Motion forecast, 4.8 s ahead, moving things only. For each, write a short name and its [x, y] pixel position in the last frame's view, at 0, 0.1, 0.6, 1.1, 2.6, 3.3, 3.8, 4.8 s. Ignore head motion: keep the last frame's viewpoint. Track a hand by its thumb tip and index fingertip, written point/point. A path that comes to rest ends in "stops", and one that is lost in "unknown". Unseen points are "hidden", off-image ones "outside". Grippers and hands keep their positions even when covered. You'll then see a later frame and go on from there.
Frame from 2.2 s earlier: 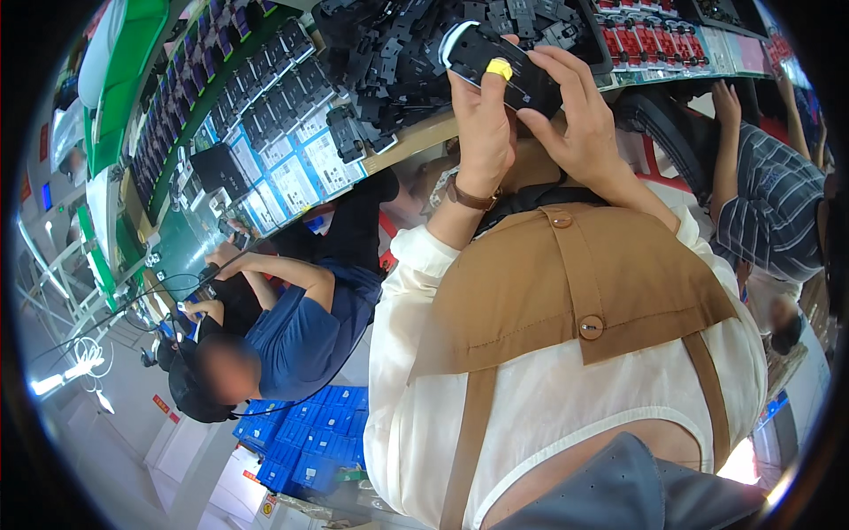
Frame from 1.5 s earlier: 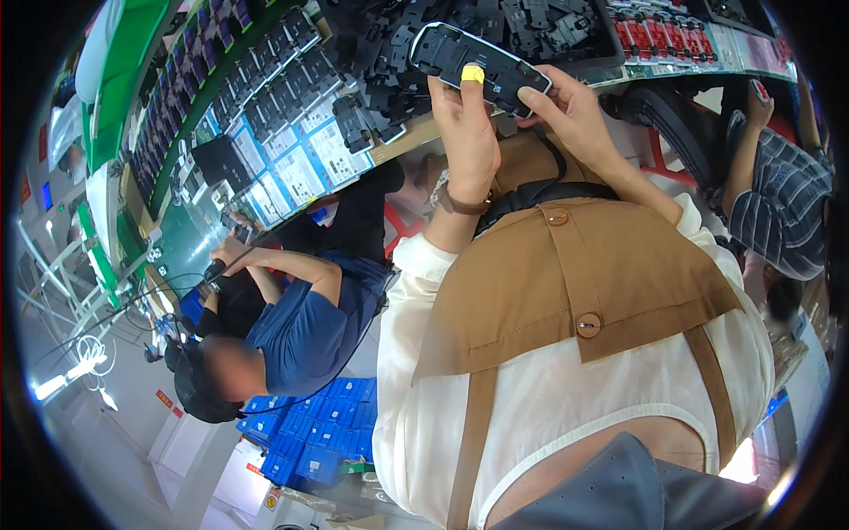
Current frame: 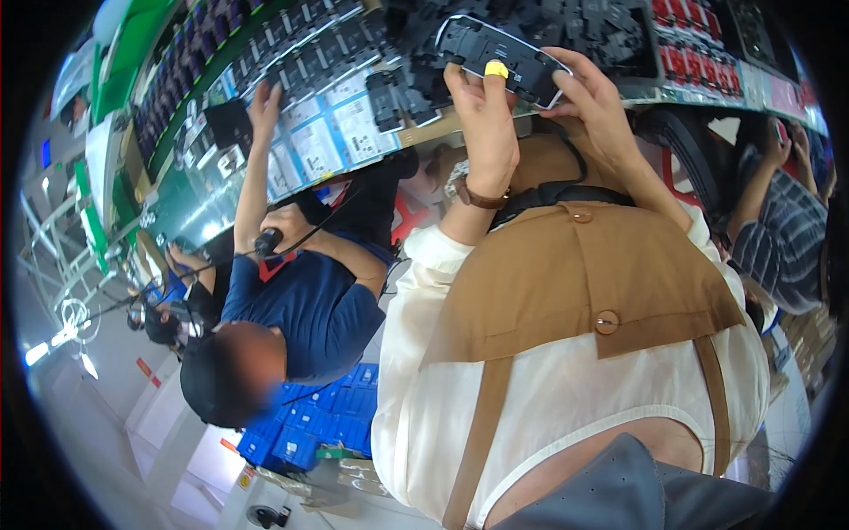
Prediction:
white toy car with black underside: [504, 61] [462, 64] [358, 105] [407, 93] stops
white toy car body with red interior: hidden hidden hidden hidden [545, 20] [526, 65] [536, 65] [561, 83]
left hand: [493, 69]/[474, 52] [458, 71]/[433, 55] [343, 115]/[335, 101] [336, 119]/[325, 115] [500, 4]/outside [483, 43]/[526, 31] [498, 42]/[546, 40] [520, 61]/[565, 57]
right hand: [559, 74]/[545, 56] [572, 76]/[555, 55] [647, 91]/[636, 79] [652, 86]/[644, 92] [677, 66]/[672, 63] outside outside outside

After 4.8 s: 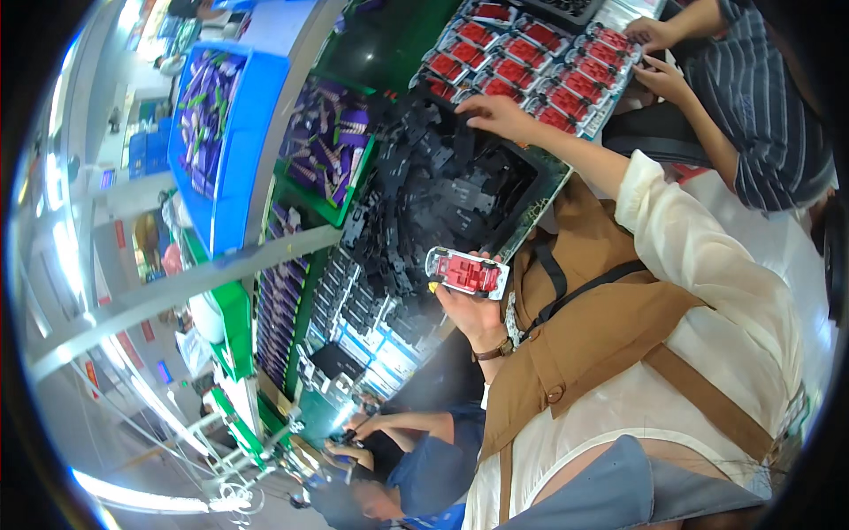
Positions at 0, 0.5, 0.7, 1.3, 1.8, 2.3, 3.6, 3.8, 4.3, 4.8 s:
white toy car body with red interior: [467, 273] [470, 260] [477, 253] [502, 243] [509, 239] [503, 241] [495, 242] [481, 244] [363, 334] [363, 316]
black plastic chassis plate: hidden [478, 125] [514, 161] [522, 198] [519, 203] [517, 229] [495, 242] [481, 244] [363, 334] [363, 316]
left hand: [433, 285]/[454, 256] [428, 278]/[449, 238] [425, 271]/[454, 225] [447, 256]/[488, 219] [457, 257]/[490, 221] [460, 264]/[487, 219] [457, 257]/[459, 241] [460, 274]/[450, 260] [361, 334]/[351, 330] [358, 320]/[352, 316]
right hand: [471, 124]/[460, 112] [499, 111]/[484, 90] [526, 127]/[512, 111] [571, 200]/[559, 202] [542, 222]/[533, 200] [543, 252]/[536, 231] [516, 259]/[509, 232] [491, 272]/[485, 241] [505, 236]/[497, 220] [584, 185]/[581, 180]

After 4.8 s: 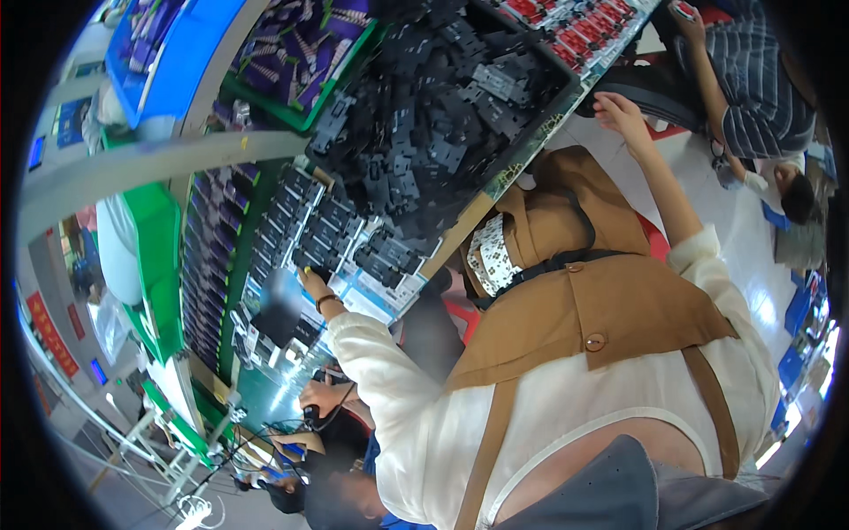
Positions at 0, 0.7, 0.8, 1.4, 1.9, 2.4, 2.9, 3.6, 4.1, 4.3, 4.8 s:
white toy car body with red interior: hidden [614, 97] [609, 104] [453, 185] [462, 169] [477, 165] [499, 179] [496, 186] [493, 173] [496, 167] [487, 176]
black plastic chassis plate: hidden hidden hidden hidden hidden [501, 141] [501, 179] [498, 185] [498, 171] [498, 164] [490, 170]
left hand: [307, 267]/[298, 263] [393, 182]/[394, 162] [475, 146]/[486, 124] [409, 209]/[427, 166] [410, 191]/[434, 150] [422, 179]/[450, 126] [437, 181]/[486, 137] [469, 176]/[482, 149] [476, 166]/[471, 145] [454, 171]/[478, 139] [443, 179]/[464, 144]
right hand: [605, 97]/[596, 96] [635, 115]/[629, 121] [637, 125]/[630, 132] [476, 77]/[475, 43] [507, 21]/outside [534, 164]/[561, 115] [565, 214]/[552, 235] [570, 206]/[544, 237] [522, 196]/[507, 164] [525, 187]/[513, 159] [520, 189]/[512, 169]

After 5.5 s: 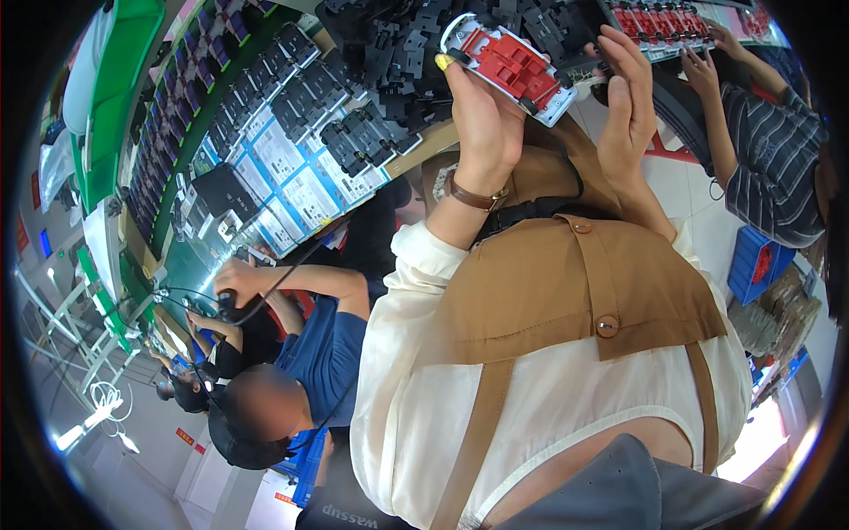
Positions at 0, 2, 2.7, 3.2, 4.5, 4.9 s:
white toy car body with red interior: [508, 69] [503, 67] [503, 62] [509, 76] [479, 73] [415, 75]
black plastic chassis plate: [597, 60] [514, 56] [503, 61] [509, 76] [479, 73] [416, 76]
left hand: [447, 60]/[498, 35] [454, 67]/[495, 30] [492, 62]/[491, 40] [466, 55]/[482, 43] [459, 77]/[464, 68] [389, 83]/[397, 77]
right hand: [614, 78]/[604, 49] [535, 81]/[524, 43] [535, 86]/[527, 51] [544, 102]/[538, 66] [507, 98]/[514, 68] [465, 86]/[456, 47]

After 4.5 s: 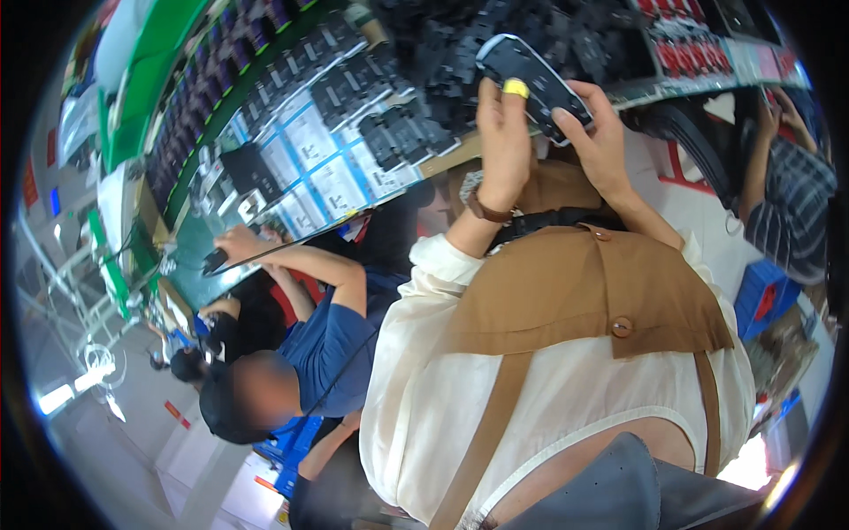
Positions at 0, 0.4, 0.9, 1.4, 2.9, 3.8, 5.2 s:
white toy car body with red interior: [533, 87] [475, 80] [447, 81] [433, 78] hidden hidden hidden
black plastic chassis plate: [533, 87] [475, 81] [447, 82] [433, 79] hidden hidden hidden
white toy car body with red interior: hidden hidden hidden hidden [651, 83] [548, 99] [569, 93]
left hand: [515, 88]/[520, 80] [448, 83]/[456, 79] [421, 93]/[425, 84] [421, 84]/[415, 76] [446, 59]/[439, 39] [504, 95]/[531, 67] [522, 97]/[553, 63]
right hand: [557, 114]/[564, 87] [522, 98]/[515, 60] [485, 94]/[481, 71] [497, 80]/[477, 64] [667, 100]/[661, 111] [599, 9]/outside [659, 126]/[646, 93]

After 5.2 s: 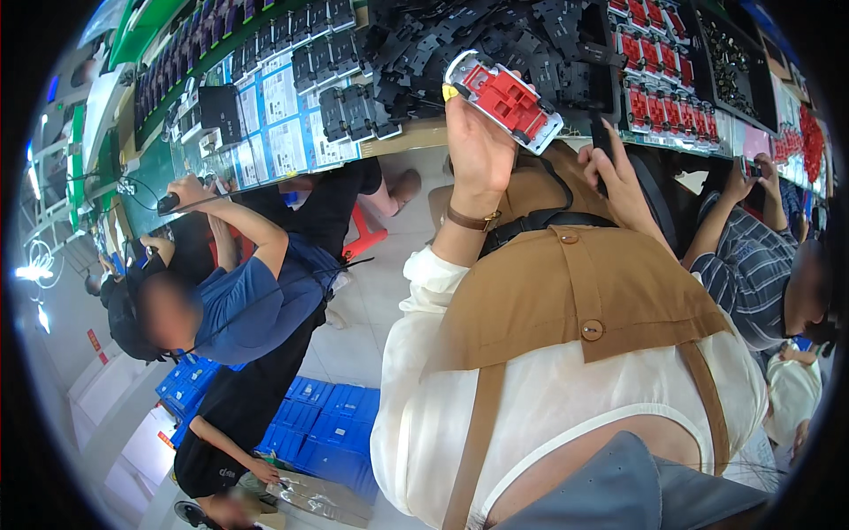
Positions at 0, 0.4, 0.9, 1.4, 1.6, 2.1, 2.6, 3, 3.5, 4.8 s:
white toy car body with red interior: [503, 101] [510, 97] [504, 92] [505, 91] [470, 88] [277, 103] [292, 82] [307, 64] hidden hidden
black plastic chassis plate: [601, 148] [531, 85] [507, 92] [505, 93] [470, 88] [277, 103] [292, 82] [307, 64] hidden hidden
white toy car body with red interior: hidden hidden hidden hidden hidden hidden [641, 104] [630, 113] [593, 85] [513, 67]
left hand: [450, 92]/[490, 68] [454, 94]/[494, 66] [498, 87]/[489, 64] [488, 96]/[484, 79] [454, 94]/[449, 78] [273, 102]/[267, 98] [276, 87]/[271, 81] [288, 63]/[290, 56] [534, 62]/[572, 59] [459, 51]/[509, 31]
right hand: [593, 153]/[591, 122] [539, 116]/[553, 64] [524, 119]/[525, 58] [535, 111]/[529, 90] [531, 99]/[520, 76] [604, 111]/[595, 101] [633, 156]/[625, 153] [633, 129]/[628, 135] [622, 117]/[617, 130] [592, 149]/[608, 116]

